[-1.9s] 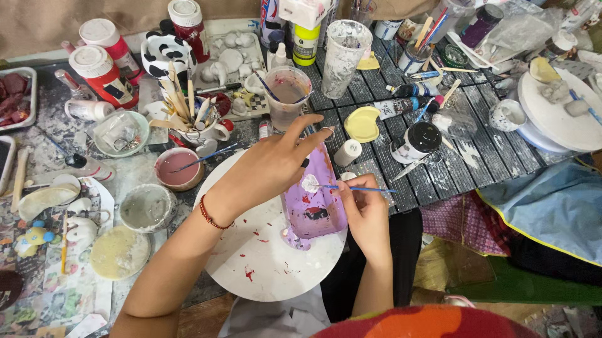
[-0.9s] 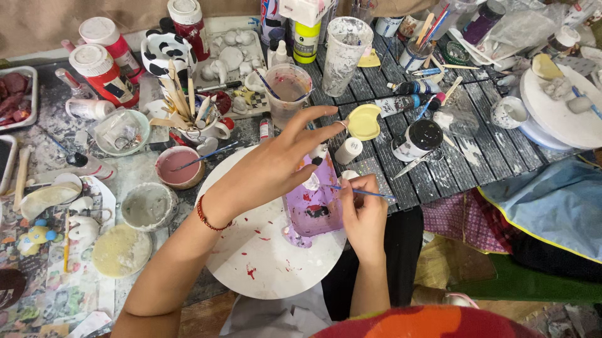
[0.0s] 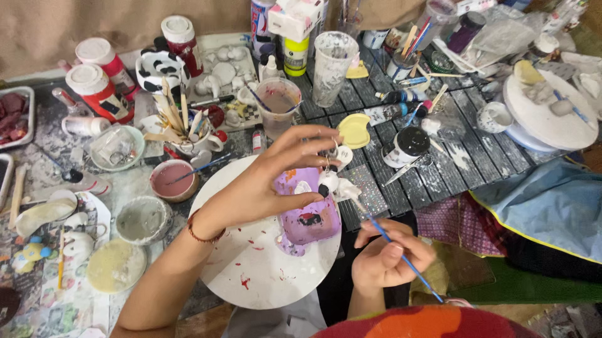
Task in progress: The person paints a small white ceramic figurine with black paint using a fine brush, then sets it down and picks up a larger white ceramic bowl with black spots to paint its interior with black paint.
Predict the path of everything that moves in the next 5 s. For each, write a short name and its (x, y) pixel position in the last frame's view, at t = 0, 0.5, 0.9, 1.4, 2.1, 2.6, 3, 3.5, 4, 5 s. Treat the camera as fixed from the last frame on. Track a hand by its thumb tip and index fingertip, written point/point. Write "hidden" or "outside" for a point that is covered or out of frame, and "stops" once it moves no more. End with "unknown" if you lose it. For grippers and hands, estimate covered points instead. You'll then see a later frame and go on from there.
small black-and-white ceramic figurine keychain: (328, 182) (332, 178) (332, 186) (333, 188) (332, 188) (337, 190) (341, 193) (340, 193) (340, 192) (337, 185)
fine blue paintbrush with white-stained tip: (399, 253) (409, 238) (396, 242) (392, 244) (391, 246) (399, 251) (396, 254) (384, 256) stops
left hand: (322, 203)/(342, 143) (323, 194)/(353, 159) (324, 201)/(351, 165) (323, 201)/(353, 164) (322, 202)/(352, 165) (328, 215)/(351, 166) (330, 216)/(348, 148) unknown
right hand: (394, 248)/(403, 236) (411, 229)/(408, 223) (394, 233)/(394, 227) (385, 233)/(388, 227) (386, 237)/(391, 229) (400, 245)/(407, 238) (409, 254)/(415, 249) (382, 260)/(398, 253) (381, 261)/(396, 254) (383, 267)/(397, 255)

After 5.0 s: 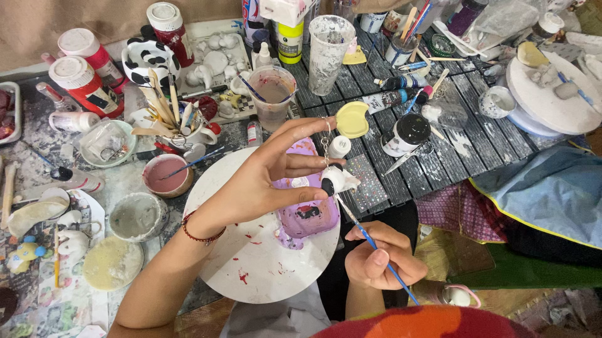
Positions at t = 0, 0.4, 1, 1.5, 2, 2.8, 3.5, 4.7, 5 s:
small black-and-white ceramic figurine keychain: (332, 179) (331, 180) (330, 185) (329, 185) (333, 188) (333, 186) (326, 166) (341, 185) (343, 181)
fine blue paintbrush with white-stained tip: (377, 250) (375, 249) (384, 248) (381, 250) (383, 251) (384, 252) (401, 238) (411, 219) (416, 220)
left hand: (320, 199)/(330, 126) (319, 198)/(331, 126) (315, 209)/(336, 136) (315, 208)/(336, 137) (323, 213)/(345, 148) (318, 208)/(337, 137) (319, 186)/(332, 122) (333, 205)/(357, 176) (330, 213)/(363, 201)
right hand: (380, 261)/(395, 248) (375, 258)/(391, 248) (383, 251)/(395, 242) (385, 256)/(396, 245) (381, 251)/(391, 239) (387, 259)/(396, 248) (410, 236)/(409, 230) (428, 220)/(413, 217) (433, 221)/(419, 218)

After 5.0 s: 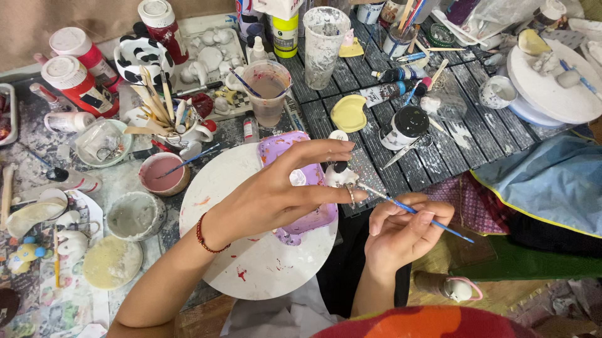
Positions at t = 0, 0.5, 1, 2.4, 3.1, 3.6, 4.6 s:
small black-and-white ceramic figurine keychain: (339, 175) (337, 166) (304, 155) (289, 159) (295, 160) (340, 195) (346, 189)
fine blue paintbrush with white-stained tip: (415, 213) (415, 208) (390, 186) (340, 189) (375, 190) (437, 213) (438, 233)
left hand: (326, 208)/(358, 196) (326, 203)/(348, 187) (298, 174)/(318, 138) (285, 172)/(322, 142) (284, 175)/(321, 144) (332, 210)/(366, 242) (335, 231)/(374, 248)
right hand: (431, 214)/(418, 211) (431, 209)/(422, 208) (384, 179)/(388, 180) (325, 187)/(330, 186) (369, 182)/(372, 183) (447, 217)/(436, 210) (426, 227)/(422, 217)

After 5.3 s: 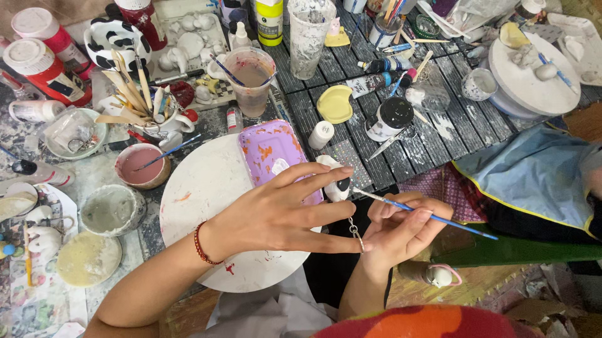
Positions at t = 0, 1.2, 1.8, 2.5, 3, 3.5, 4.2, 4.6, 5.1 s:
small black-and-white ceramic figurine keychain: (337, 187) (326, 198) (321, 191) (319, 181) (319, 171) (320, 168) (312, 157) (318, 151) (309, 156)
fine blue paintbrush with white-stained tip: (423, 213) (409, 238) (375, 245) (372, 243) (378, 240) (382, 208) (390, 154) (391, 149) (383, 143)
left hand: (326, 228)/(363, 247) (307, 218)/(324, 195) (305, 210)/(319, 158) (302, 202)/(307, 143) (304, 187)/(304, 120) (318, 183)/(339, 146) (316, 174)/(306, 122) (292, 166)/(298, 117) (283, 155)/(297, 125)
right hand: (429, 210)/(417, 207) (408, 234)/(407, 224) (377, 255)/(393, 244) (371, 246)/(388, 240) (376, 246)/(392, 237) (348, 177)/(382, 193) (334, 142)/(369, 165) (341, 137)/(377, 158) (333, 140)/(368, 155)

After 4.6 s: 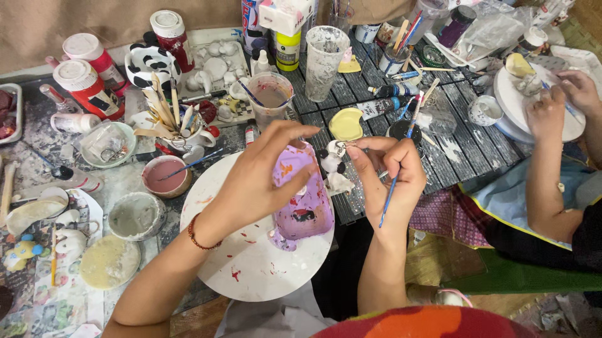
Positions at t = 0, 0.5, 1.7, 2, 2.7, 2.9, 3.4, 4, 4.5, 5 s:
small black-and-white ceramic figurine keychain: (331, 162) (323, 167) (283, 178) (276, 170) (267, 158) (270, 157) (246, 133) (116, 126) (118, 148) (142, 153)
fine blue paintbrush with white-stained tip: (400, 161) (391, 156) (340, 167) (357, 197) (327, 218) (326, 217) (348, 190) (176, 161) (163, 163) (161, 162)
left hand: (307, 174)/(314, 130) (299, 165)/(313, 138) (295, 164)/(283, 154) (287, 154)/(274, 153) (276, 146)/(268, 141) (274, 147)/(269, 142) (243, 111)/(249, 107) (90, 99)/(92, 95) (98, 128)/(101, 129) (129, 134)/(125, 135)
right hand: (353, 149)/(387, 170) (345, 152)/(378, 167) (301, 164)/(329, 174) (368, 181)/(355, 173) (313, 210)/(321, 209) (315, 210)/(322, 205) (328, 184)/(328, 180) (187, 167)/(193, 161) (168, 166)/(172, 159) (171, 158)/(186, 156)

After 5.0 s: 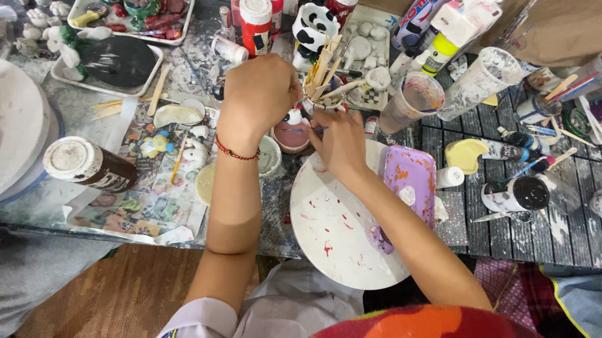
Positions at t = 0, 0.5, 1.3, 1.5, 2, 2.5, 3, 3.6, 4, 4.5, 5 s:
small black-and-white ceramic figurine keychain: (293, 116) (290, 122) (288, 122) (287, 119) (288, 119) (289, 121) (300, 131) (354, 125) (370, 122) (385, 120) (375, 112)
fine blue paintbrush with white-stained tip: (301, 131) (313, 133) (310, 130) (309, 129) (313, 138) (313, 138) (328, 144) stops
left hand: (292, 95)/(289, 94) (284, 98)/(284, 100) (283, 94)/(278, 97) (283, 94)/(281, 97) (284, 97)/(282, 100) (283, 99)/(285, 103) (305, 109)/(302, 109) (374, 98)/(366, 98) (396, 104)/(389, 101) (359, 92)/(359, 57) (353, 94)/(355, 85)
right hand: (305, 129)/(319, 133) (313, 136)/(314, 136) (320, 135)/(327, 135) (323, 135)/(330, 134) (316, 148)/(315, 144) (319, 143)/(316, 140) (324, 150)/(330, 128) (371, 127)/(388, 102) (387, 122)/(402, 94) (393, 108)/(406, 92) (376, 103)/(389, 89)

